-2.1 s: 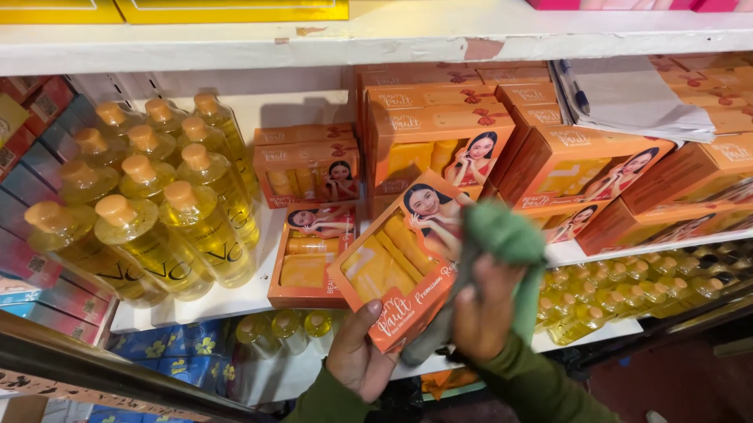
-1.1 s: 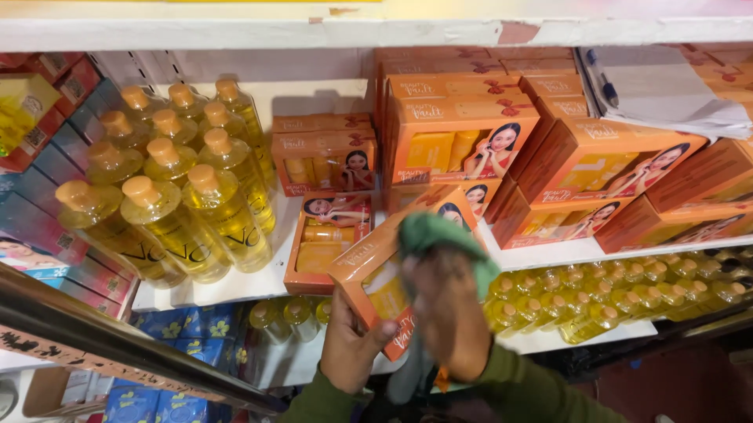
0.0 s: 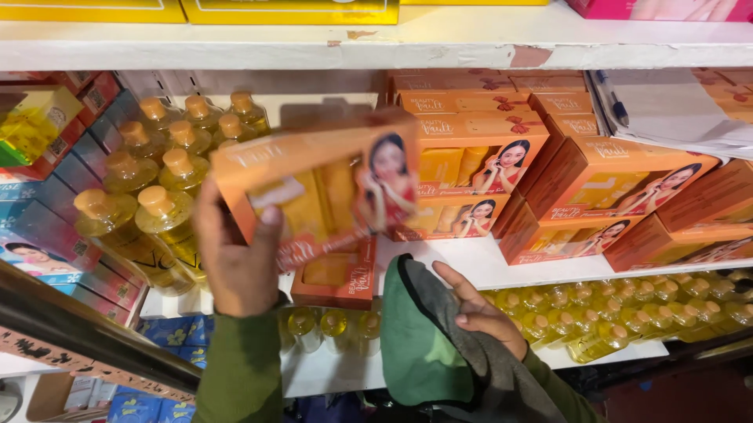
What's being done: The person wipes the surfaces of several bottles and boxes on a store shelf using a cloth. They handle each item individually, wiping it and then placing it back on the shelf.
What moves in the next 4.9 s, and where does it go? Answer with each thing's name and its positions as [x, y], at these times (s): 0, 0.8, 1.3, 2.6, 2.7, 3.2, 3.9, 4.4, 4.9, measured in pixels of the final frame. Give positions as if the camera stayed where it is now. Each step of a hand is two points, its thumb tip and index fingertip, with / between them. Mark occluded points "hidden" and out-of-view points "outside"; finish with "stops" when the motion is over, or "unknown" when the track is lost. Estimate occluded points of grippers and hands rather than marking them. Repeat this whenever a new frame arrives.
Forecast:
green and grey cloth: [441, 341] [443, 339] [436, 333] [461, 320] [459, 315] [418, 266] [320, 309] [297, 302] [298, 312]
orange Beauty Vault box: [320, 188] [326, 107] [323, 108] [328, 118] stops
orange Beauty Vault box: [335, 273] [335, 273] [335, 273] [335, 273] [335, 273] [335, 273] [289, 300] [293, 306] [278, 322]
left hand: [276, 210]/[229, 172] [290, 102]/[246, 83] [304, 101]/[278, 62] [342, 201]/[308, 156] [348, 253]/[310, 208] [311, 321]/[283, 301] [275, 323]/[300, 311] [261, 322]/[296, 311] [261, 318]/[304, 307]
right hand: [460, 324]/[434, 270] [465, 328]/[434, 281] [460, 320]/[434, 278] [478, 307]/[453, 262] [481, 303]/[456, 258] [436, 264]/[439, 217] [352, 331]/[307, 299] [319, 339]/[284, 303] [322, 355]/[290, 317]

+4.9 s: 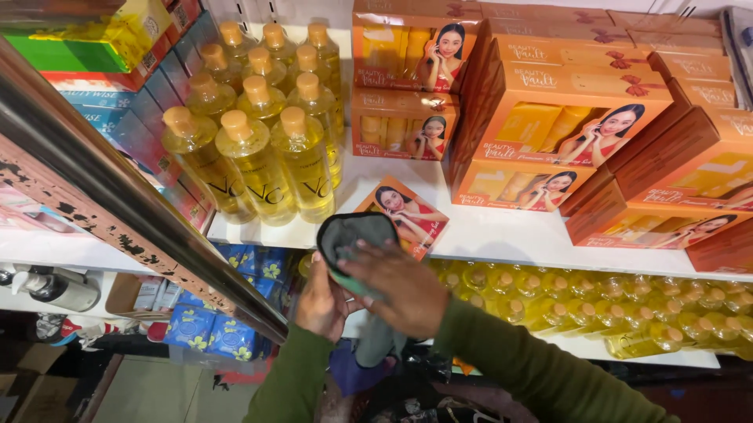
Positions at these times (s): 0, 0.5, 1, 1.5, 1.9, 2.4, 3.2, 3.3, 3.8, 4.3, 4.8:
green and grey cloth: [355, 253] [434, 239] [427, 237] [407, 229] [406, 252] [465, 252] [408, 253] [404, 273] [512, 230] [373, 267] [405, 251]
orange Beauty Vault box: [394, 229] [394, 246] [391, 248] [387, 252] [406, 249] [410, 262] [423, 260] [429, 256] [411, 253] [406, 232] [395, 239]
left hand: [317, 253]/[357, 251] [384, 304]/[355, 251] [386, 303]/[359, 258] [387, 303]/[365, 260] [385, 301]/[376, 260] [391, 315]/[396, 281] [396, 307]/[398, 282] [399, 312]/[398, 283] [385, 310]/[379, 258] [343, 258]/[363, 243] [362, 270]/[371, 256]
right hand: [374, 297]/[347, 255] [449, 222]/[448, 177] [424, 209]/[415, 184] [409, 226]/[399, 200] [406, 267]/[393, 241] [479, 205]/[468, 179] [404, 286]/[381, 238] [403, 316]/[375, 266] [540, 232]/[535, 196] [387, 304]/[377, 255] [412, 293]/[408, 259]

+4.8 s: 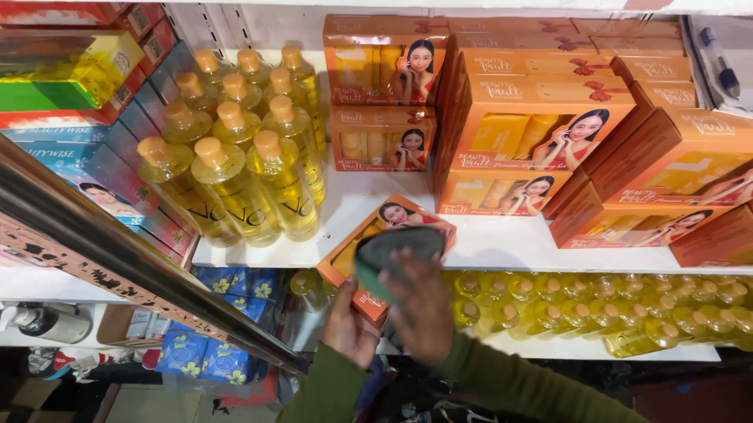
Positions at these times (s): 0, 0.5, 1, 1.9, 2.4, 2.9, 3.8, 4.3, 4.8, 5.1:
green and grey cloth: [388, 258] [443, 265] [449, 272] [460, 273] [460, 274] [473, 258] [529, 204] [444, 256] [453, 250] [505, 244]
orange Beauty Vault box: [379, 247] [380, 242] [385, 190] [379, 162] [379, 157] [379, 150] stops
orange Beauty Vault box: [540, 125] [540, 125] [540, 125] [540, 125] [540, 125] [540, 125] [601, 150] [502, 233] [490, 230] [473, 240]
left hand: [348, 280]/[358, 265] [356, 283]/[341, 248] [365, 229]/[328, 196] [376, 205]/[324, 175] [423, 184]/[348, 151] [419, 174]/[350, 150] [528, 209]/[509, 157] [458, 279]/[458, 250] [454, 289]/[441, 245] [457, 292]/[441, 238]
right hand: [398, 300]/[391, 266] [456, 246]/[466, 207] [458, 252]/[462, 217] [467, 252]/[469, 219] [467, 253]/[469, 220] [496, 250]/[502, 221] [567, 219]/[572, 189] [470, 278]/[454, 257] [483, 263]/[472, 240] [509, 220]/[517, 199]

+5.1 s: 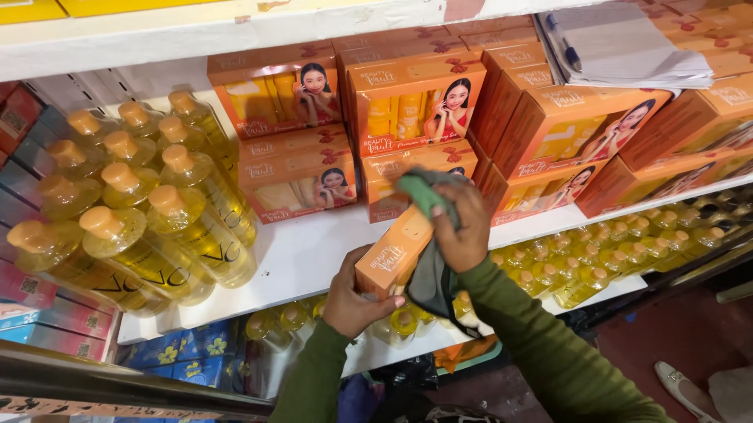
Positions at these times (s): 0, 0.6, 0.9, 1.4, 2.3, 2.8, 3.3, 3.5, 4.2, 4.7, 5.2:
green and grey cloth: [433, 241] [437, 232] [381, 276] [431, 264] [441, 303] [369, 274] [429, 356] [424, 318] [377, 309] [366, 292] [355, 282]
orange Beauty Vault box: [402, 244] [388, 246] [395, 210] [401, 204] [374, 242] [336, 276] [364, 257] [307, 247] [304, 239] [304, 213] [292, 201]
left hand: [401, 299]/[376, 249] [339, 299]/[359, 232] [314, 276]/[342, 212] [307, 260]/[352, 209] [314, 227]/[324, 195] [330, 223]/[340, 196] [317, 224]/[310, 200] [271, 231]/[247, 225] [291, 271]/[231, 267] [297, 267]/[253, 248] [309, 254]/[250, 233]
right hand: [431, 218]/[433, 195] [419, 255]/[438, 210] [384, 317]/[371, 298] [424, 272]/[469, 232] [437, 288]/[425, 230] [380, 331]/[371, 262] [411, 277]/[398, 260] [416, 252]/[400, 244] [374, 288]/[381, 254] [360, 258]/[367, 230] [349, 252]/[356, 225]

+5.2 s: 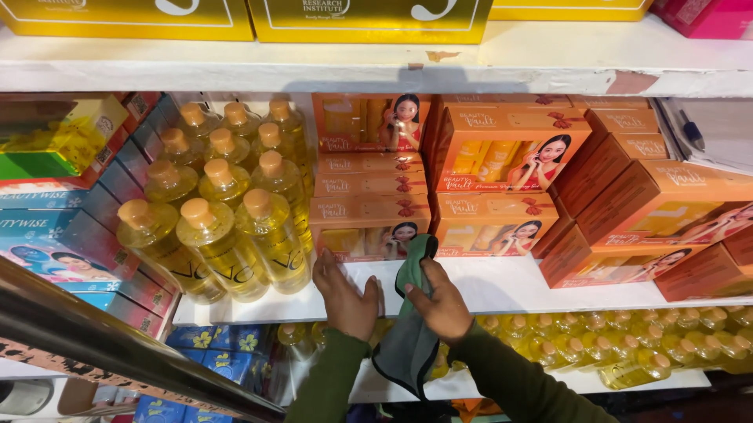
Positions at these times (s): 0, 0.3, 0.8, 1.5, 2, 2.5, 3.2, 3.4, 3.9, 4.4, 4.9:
green and grey cloth: [409, 320] [411, 319] [516, 309] [526, 261] [511, 279] [507, 278] [503, 290] [480, 301] [455, 339] [464, 322] [501, 342]
orange Beauty Vault box: [493, 226] [493, 226] [493, 226] [488, 250] [471, 269] [470, 271] [467, 270] [471, 257] [468, 261] [476, 251] [484, 247]
left hand: [371, 281]/[322, 250] [373, 274]/[325, 245] [459, 243]/[445, 200] [474, 298]/[438, 248] [454, 309]/[427, 265] [453, 310]/[424, 266] [456, 325]/[425, 265] [456, 327]/[425, 266] [466, 317]/[438, 263] [440, 315]/[436, 266] [452, 310]/[447, 262]
right hand: [410, 288]/[420, 261] [416, 287]/[426, 260] [536, 275]/[535, 249] [527, 260]/[538, 220] [518, 251]/[516, 216] [508, 247]/[507, 230] [509, 259]/[525, 225] [464, 318]/[478, 274] [457, 340]/[462, 309] [456, 345]/[473, 301] [536, 311]/[548, 281]

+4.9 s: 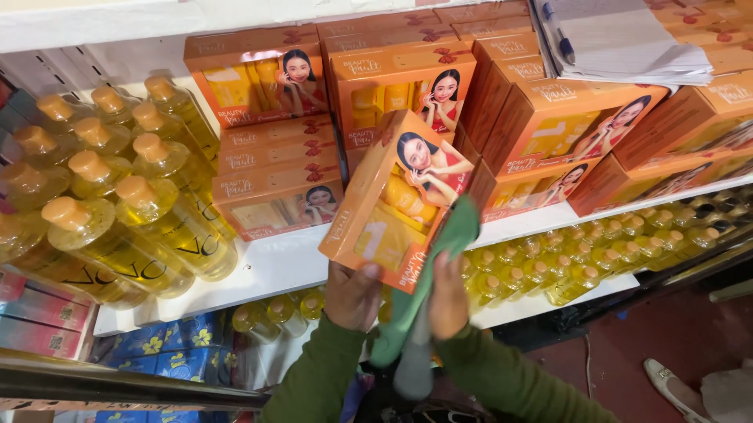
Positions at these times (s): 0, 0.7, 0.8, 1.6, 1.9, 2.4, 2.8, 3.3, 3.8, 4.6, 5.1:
green and grey cloth: [426, 288] [477, 216] [457, 235] [408, 249] [435, 282] [436, 286] [413, 287] [467, 282] [384, 250] [402, 260] [351, 230]
orange Beauty Vault box: [398, 200] [424, 237] [409, 245] [425, 243] [399, 265] [397, 273] [431, 252] [421, 262] [414, 210] [346, 196] [272, 130]
left hand: [364, 265]/[362, 221] [393, 306]/[385, 236] [395, 302]/[390, 242] [406, 316]/[407, 291] [411, 318]/[410, 291] [403, 312]/[417, 289] [393, 314]/[414, 288] [389, 307]/[408, 261] [386, 288]/[364, 230] [295, 252]/[256, 193] [230, 156]/[200, 82]
right hand: [452, 252]/[464, 222] [496, 193]/[483, 168] [468, 202]/[457, 180] [388, 300]/[373, 268] [399, 247]/[395, 210] [388, 234]/[384, 216] [386, 263]/[368, 237] [489, 230]/[482, 199] [391, 287]/[387, 245] [413, 205]/[423, 170] [352, 172]/[362, 133]

